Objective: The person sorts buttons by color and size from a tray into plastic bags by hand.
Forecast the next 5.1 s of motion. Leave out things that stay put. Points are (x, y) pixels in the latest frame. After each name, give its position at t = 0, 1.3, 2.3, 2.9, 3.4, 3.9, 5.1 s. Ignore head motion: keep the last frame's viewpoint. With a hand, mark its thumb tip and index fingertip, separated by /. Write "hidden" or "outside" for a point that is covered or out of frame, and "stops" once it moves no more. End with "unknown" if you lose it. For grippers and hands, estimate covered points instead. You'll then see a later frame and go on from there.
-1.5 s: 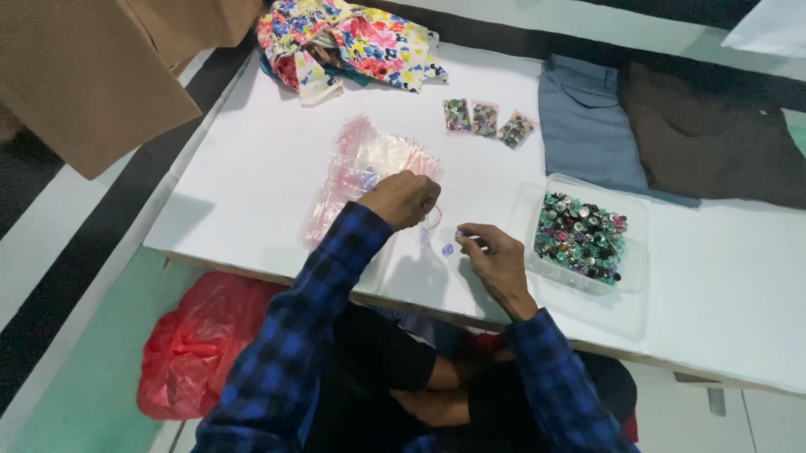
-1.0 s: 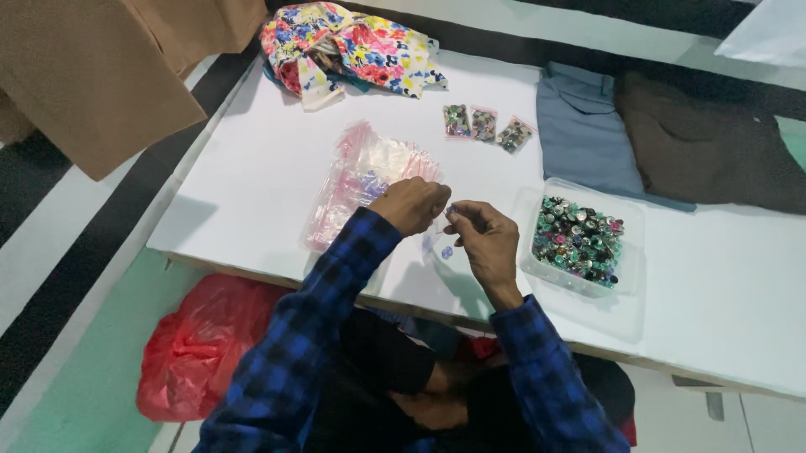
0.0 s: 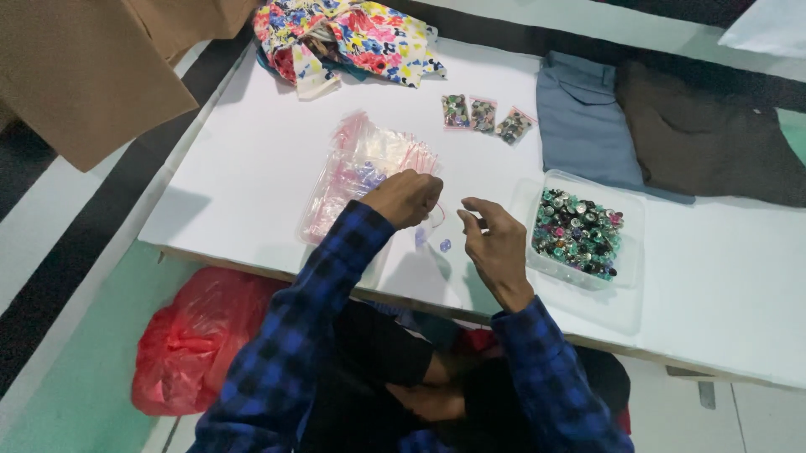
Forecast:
small clear zip bag: (426, 225) (422, 223) (429, 226) (434, 227) (432, 236) (443, 230) (352, 180)
small blue button: (445, 244) (445, 245) (437, 201) hidden hidden hidden hidden
left hand: (425, 216)/(425, 211) (415, 213)/(412, 208) (423, 217)/(421, 212) (428, 215)/(426, 210) (438, 218)/(433, 210) (446, 222)/(434, 224) (338, 161)/(340, 142)
right hand: (463, 212)/(463, 201) (449, 243)/(449, 228) (438, 206)/(440, 194) (440, 222)/(454, 188) (449, 224)/(447, 215) (449, 227)/(449, 218) (369, 192)/(370, 161)

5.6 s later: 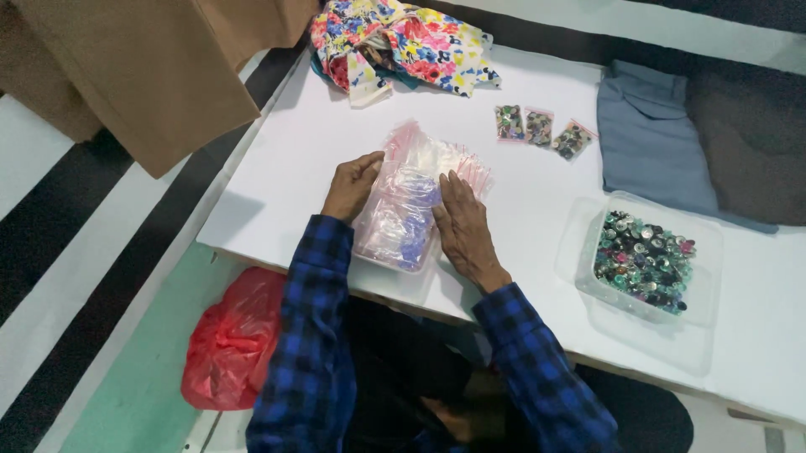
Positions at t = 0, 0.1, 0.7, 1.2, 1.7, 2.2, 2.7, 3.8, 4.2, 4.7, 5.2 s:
left hand: (380, 165)/(386, 153) (382, 170)/(388, 157) (381, 179)/(386, 161) (450, 173)/(450, 160) (616, 253)/(632, 247) (601, 261)/(601, 261) (603, 259)/(601, 264) (618, 256)/(635, 247) (637, 258)/(641, 252) (618, 266)/(618, 273) (638, 268)/(641, 272)
right hand: (432, 210)/(440, 176) (433, 210)/(438, 176) (431, 216)/(441, 180) (513, 232)/(517, 212) (652, 276)/(636, 253) (653, 262)/(644, 252) (652, 288)/(646, 278) (680, 251)/(676, 225) (679, 243)/(671, 236) (664, 293)/(664, 286) (693, 260)/(674, 257)

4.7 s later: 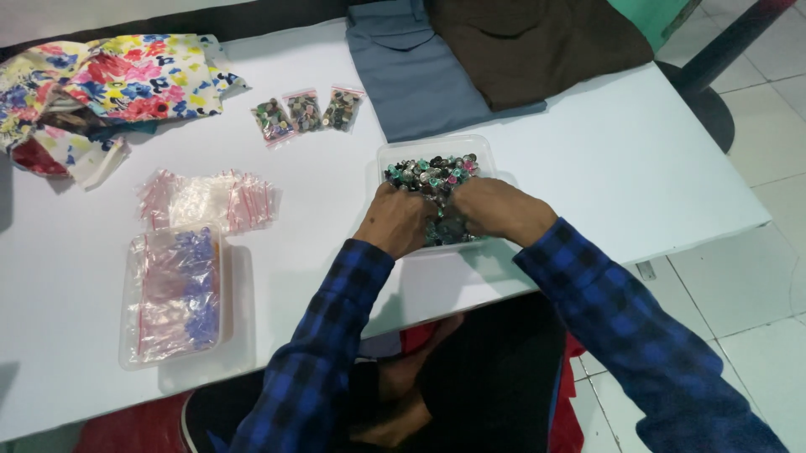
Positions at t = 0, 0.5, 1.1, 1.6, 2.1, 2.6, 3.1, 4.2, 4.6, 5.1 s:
left hand: (421, 218)/(427, 223) (439, 209)/(445, 211) (394, 206)/(405, 202) (398, 201)/(407, 195) (406, 202)/(407, 192) (406, 201)/(408, 195) (403, 218)/(406, 212) (405, 190)/(414, 192) (423, 184)/(421, 177) (407, 179)/(402, 178)
right hand: (471, 222)/(470, 214) (466, 184)/(454, 188) (453, 201)/(443, 201) (440, 187)/(430, 187) (432, 181)/(425, 169) (430, 184)/(419, 170) (436, 197)/(430, 189) (440, 176)/(433, 163) (442, 174)/(432, 154) (422, 176)/(418, 164)

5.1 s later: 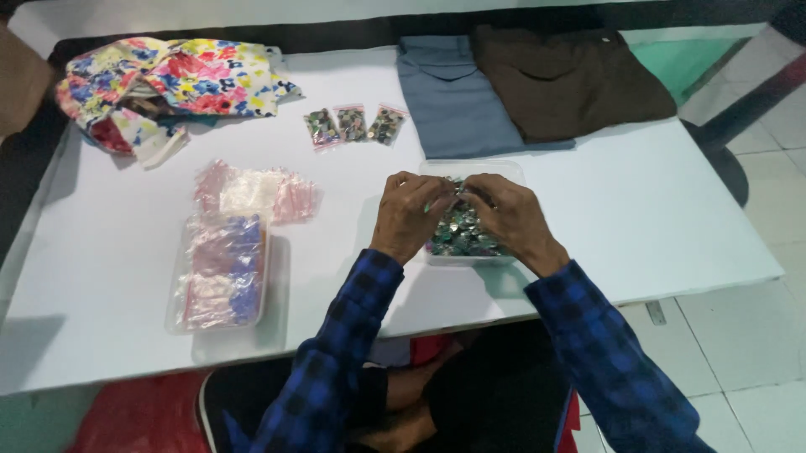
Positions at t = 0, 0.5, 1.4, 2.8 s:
small blue button: hidden (334, 275) (348, 277) (350, 270)
small blue button: (462, 187) (358, 275) stops
left hand: (451, 196)/(448, 194) (343, 270)/(340, 266) (346, 282)/(344, 274) (459, 243)/(467, 243)
right hand: (467, 194)/(465, 183) (351, 278)/(351, 274) (353, 278)/(354, 266) (502, 203)/(483, 201)

